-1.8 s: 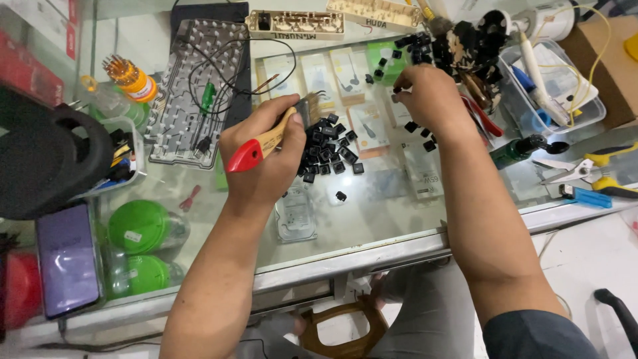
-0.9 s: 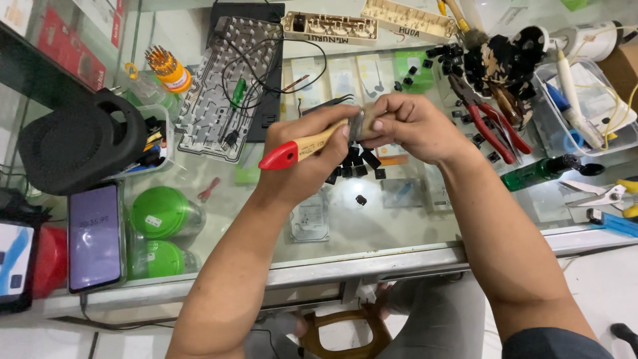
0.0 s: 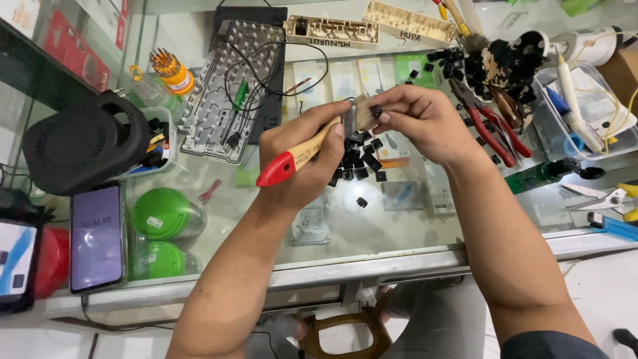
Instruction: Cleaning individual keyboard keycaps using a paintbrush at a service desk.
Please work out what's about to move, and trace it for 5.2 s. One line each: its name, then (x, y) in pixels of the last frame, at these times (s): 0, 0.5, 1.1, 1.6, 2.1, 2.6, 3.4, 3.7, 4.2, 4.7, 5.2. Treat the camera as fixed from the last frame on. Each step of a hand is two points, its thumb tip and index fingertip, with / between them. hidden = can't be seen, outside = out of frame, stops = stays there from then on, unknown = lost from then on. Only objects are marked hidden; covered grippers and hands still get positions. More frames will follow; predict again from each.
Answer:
red-tipped wooden paintbrush: (315, 144) (327, 159) (320, 151) (322, 151) (296, 135) (305, 133) (314, 136) (316, 134) (319, 140) (327, 144) (325, 144)
bunch of black keycaps: (449, 63) (449, 63) (449, 63) (449, 63) (449, 63) (449, 63) (446, 61) (439, 60) (430, 105) (429, 120) (422, 120)
left hand: (336, 124)/(350, 109) (349, 139)/(366, 126) (348, 132)/(365, 118) (345, 132)/(362, 120) (318, 111)/(329, 97) (325, 113)/(330, 98) (325, 118)/(332, 101) (327, 120)/(334, 102) (332, 123)/(341, 108) (340, 128)/(349, 116) (340, 129)/(347, 115)
right hand: (381, 116)/(371, 104) (377, 130)/(372, 114) (379, 123)/(368, 105) (378, 118)/(369, 98) (349, 145)/(341, 135) (441, 129)/(457, 105) (421, 56)/(440, 47) (411, 55)/(433, 53) (406, 107)/(411, 104) (431, 158)/(475, 134) (404, 121)/(439, 92)

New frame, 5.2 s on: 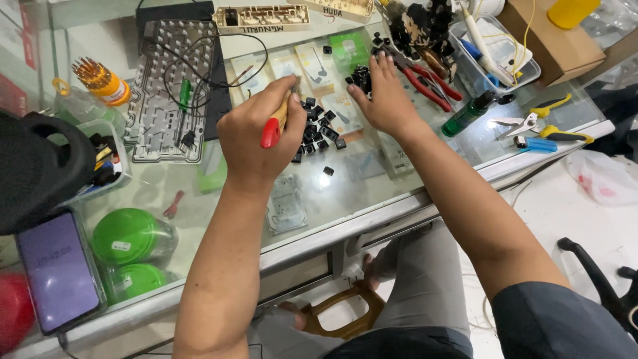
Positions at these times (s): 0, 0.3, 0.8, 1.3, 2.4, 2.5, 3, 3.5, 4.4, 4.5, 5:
red-tipped wooden paintbrush: (280, 113) (282, 112) (281, 112) (283, 115) (293, 117) (293, 118) (292, 115) (296, 118) stops
camouflage cloth: (425, 28) (425, 28) (425, 28) (425, 21) (427, 17) (429, 16) (429, 16) (428, 16) (420, 22) stops
left hand: (291, 96)/(294, 81) (289, 96)/(294, 80) (289, 94)/(294, 77) (292, 97)/(297, 81) (297, 102)/(304, 87) (298, 103)/(305, 87) (297, 103)/(302, 86) (300, 103)/(303, 89) (299, 104)/(306, 86) stops
right hand: (348, 87)/(373, 56) (351, 43)/(367, 18) (316, 48)/(314, 32) (419, 61)/(411, 60) (382, 23)/(389, 12) (383, 23)/(386, 14) (383, 19)/(391, 19) (376, 23)/(390, 25) (348, 43)/(352, 51) (384, 28)/(376, 26) (398, 73)/(394, 66)

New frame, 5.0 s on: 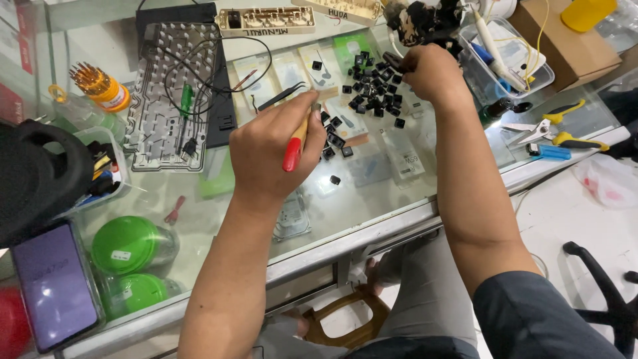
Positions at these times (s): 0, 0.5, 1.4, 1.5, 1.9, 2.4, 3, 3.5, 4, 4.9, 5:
red-tipped wooden paintbrush: (301, 133) (303, 133) (307, 134) (307, 134) (307, 137) (307, 137) (307, 135) (310, 137) stops
green bottle with black cap: (495, 110) (495, 110) (508, 118) (545, 111) (578, 91) (559, 94) stops
silver metal tweezers: hidden hidden (457, 97) (457, 97) (457, 97) (457, 97) (472, 111) (484, 121) (473, 117) stops
left hand: (309, 113)/(317, 96) (312, 115)/(317, 98) (319, 115)/(324, 99) (318, 115)/(324, 98) (320, 116)/(325, 99) (321, 116)/(326, 100) (318, 117)/(324, 100) (323, 118)/(329, 100) (322, 117)/(328, 103) stops
right hand: (407, 78)/(402, 70) (417, 68)/(402, 63) (483, 119)/(529, 92) (518, 109)/(580, 71) (548, 87)/outside (535, 92)/(531, 86) (459, 103)/(439, 85) (488, 134)/(472, 107) (406, 128)/(397, 120) (422, 93)/(411, 91) (415, 82)/(405, 81)

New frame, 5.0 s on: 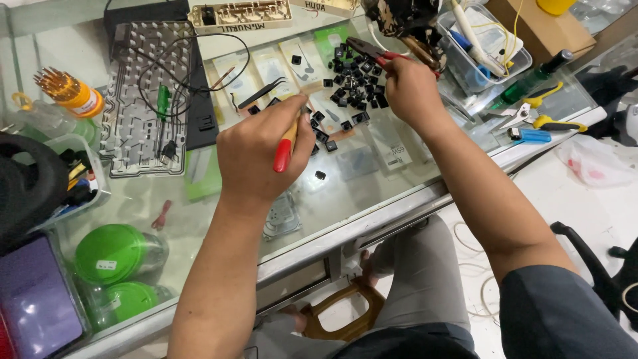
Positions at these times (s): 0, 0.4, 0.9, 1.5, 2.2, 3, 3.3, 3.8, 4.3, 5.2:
red-tipped wooden paintbrush: (291, 134) (288, 133) (282, 132) (275, 128) (270, 127) (130, 132) (150, 131) (3, 165) (139, 116) (182, 92)
black keycap: hidden hidden hidden hidden hidden hidden hidden hidden (342, 80) (325, 65)
bunch of black keycaps: (357, 80) (357, 80) (344, 89) (371, 100) (379, 102) stops
pile of black keycaps with spacebar: (320, 133) (320, 133) (320, 133) (320, 133) (320, 133) (263, 142) (241, 159) (245, 159) (258, 168) (258, 168)
left hand: (298, 117)/(306, 99) (294, 116)/(300, 99) (288, 112)/(294, 91) (284, 107)/(289, 92) (281, 107)/(286, 91) (122, 87)/(138, 79) (146, 88)/(159, 84) (1, 111)/outside (145, 75)/(153, 53) (207, 76)/(193, 65)
right hand: (395, 73)/(385, 72) (377, 53)/(372, 58) (328, 99)/(308, 69) (331, 129)/(316, 91) (288, 69)/(275, 54) (270, 140)/(281, 97) (236, 143)/(248, 102) (275, 184)/(276, 130) (357, 88)/(348, 83) (330, 68)/(320, 60)

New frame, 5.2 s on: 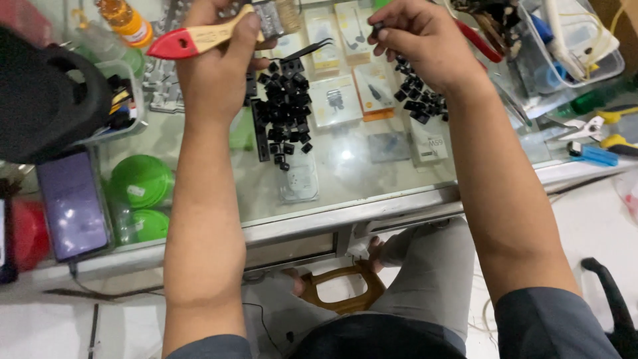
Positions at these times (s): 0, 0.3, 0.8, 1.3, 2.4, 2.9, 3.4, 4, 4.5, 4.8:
red-tipped wooden paintbrush: (224, 32) (264, 60) (271, 58) (284, 60) (275, 58) (293, 66) (283, 60) (282, 62) (284, 62) (285, 69)
black keycap: (377, 31) (327, 66) (326, 54) (330, 55) (336, 39) (336, 38) (336, 44) (340, 40) (342, 38) (339, 44)
left hand: (252, 19)/(240, 5) (291, 48)/(305, 39) (289, 43)/(301, 32) (302, 48)/(314, 35) (296, 38)/(302, 13) (312, 50)/(325, 40) (297, 46)/(305, 25) (302, 40)/(317, 29) (302, 40)/(317, 28) (310, 47)/(326, 37)
right hand: (381, 35)/(372, 24) (327, 62)/(318, 45) (334, 60)/(326, 43) (328, 57)/(323, 40) (341, 44)/(333, 32) (343, 40)/(337, 31) (339, 48)/(333, 42) (346, 40)/(339, 30) (347, 40)/(337, 29) (342, 42)/(331, 33)

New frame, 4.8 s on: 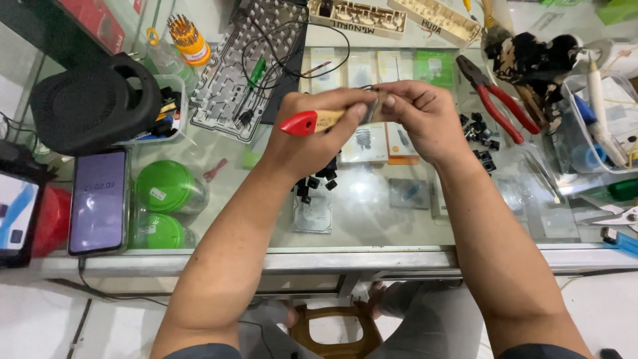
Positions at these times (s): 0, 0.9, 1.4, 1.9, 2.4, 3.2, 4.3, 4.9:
red-tipped wooden paintbrush: (330, 118) (310, 97) (337, 115) (336, 113) (330, 115) (326, 116) (323, 116) (301, 96)
black keycap: (382, 98) (371, 171) stops
black keycap: hidden (431, 108) (410, 83) (395, 100) (389, 103) (395, 98) (396, 104) (368, 171)
left hand: (358, 102)/(375, 96) (332, 77)/(337, 62) (364, 104)/(372, 86) (360, 104)/(370, 90) (356, 103)/(367, 87) (359, 106)/(370, 97) (360, 103)/(370, 93) (326, 73)/(328, 55)
right hand: (386, 97)/(377, 87) (438, 113)/(444, 105) (414, 88)/(409, 59) (397, 102)/(393, 87) (394, 106)/(387, 91) (402, 101)/(398, 86) (395, 105)/(390, 88) (377, 131)/(369, 124)

